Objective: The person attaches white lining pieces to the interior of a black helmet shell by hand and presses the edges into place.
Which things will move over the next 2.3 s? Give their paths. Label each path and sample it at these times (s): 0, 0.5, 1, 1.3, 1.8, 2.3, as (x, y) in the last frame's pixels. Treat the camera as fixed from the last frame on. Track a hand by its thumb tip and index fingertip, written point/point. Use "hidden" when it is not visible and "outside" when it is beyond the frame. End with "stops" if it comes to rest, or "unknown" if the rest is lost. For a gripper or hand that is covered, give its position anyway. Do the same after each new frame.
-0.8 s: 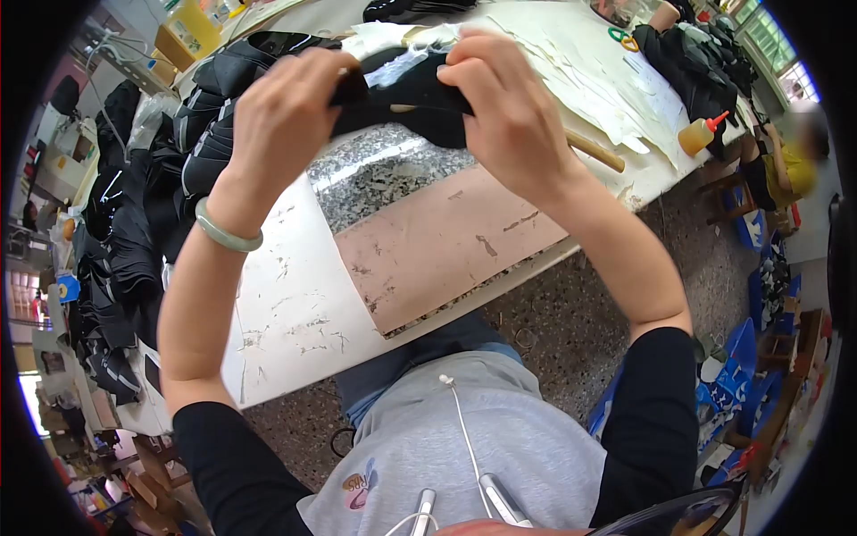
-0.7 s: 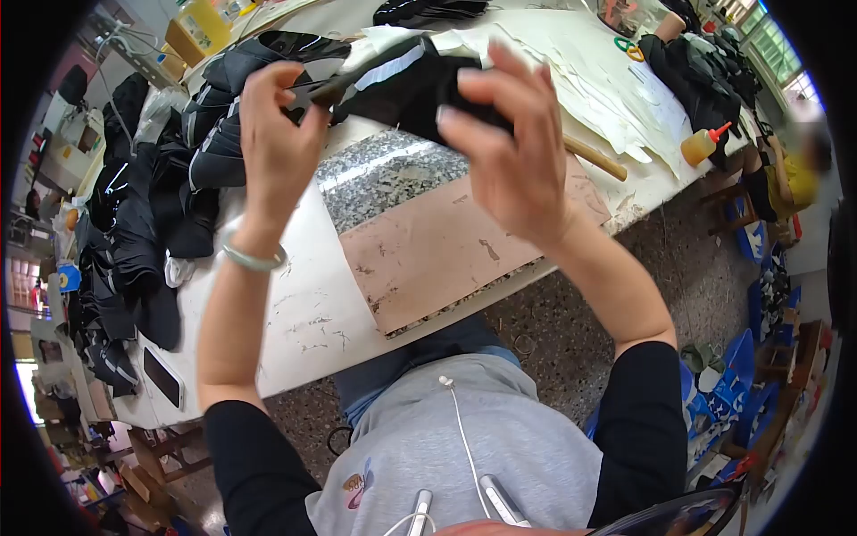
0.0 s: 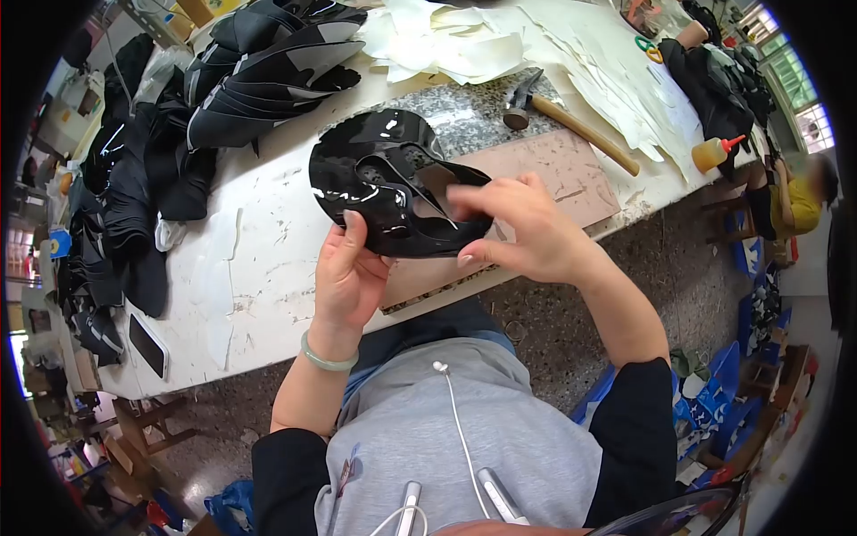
glossy black shell piece: (391, 185) (396, 206) (387, 200) (412, 190) (395, 197) (402, 188)
left hand: (342, 210)/(373, 192) (323, 208)/(364, 186) (346, 196)/(357, 173) (401, 224)/(404, 193) (380, 241)/(388, 204) (388, 208)/(400, 171)
right hand: (467, 262)/(457, 205) (464, 267)/(479, 256) (455, 254)/(471, 245) (452, 260)/(465, 250) (439, 272)/(449, 263) (433, 247)/(445, 234)

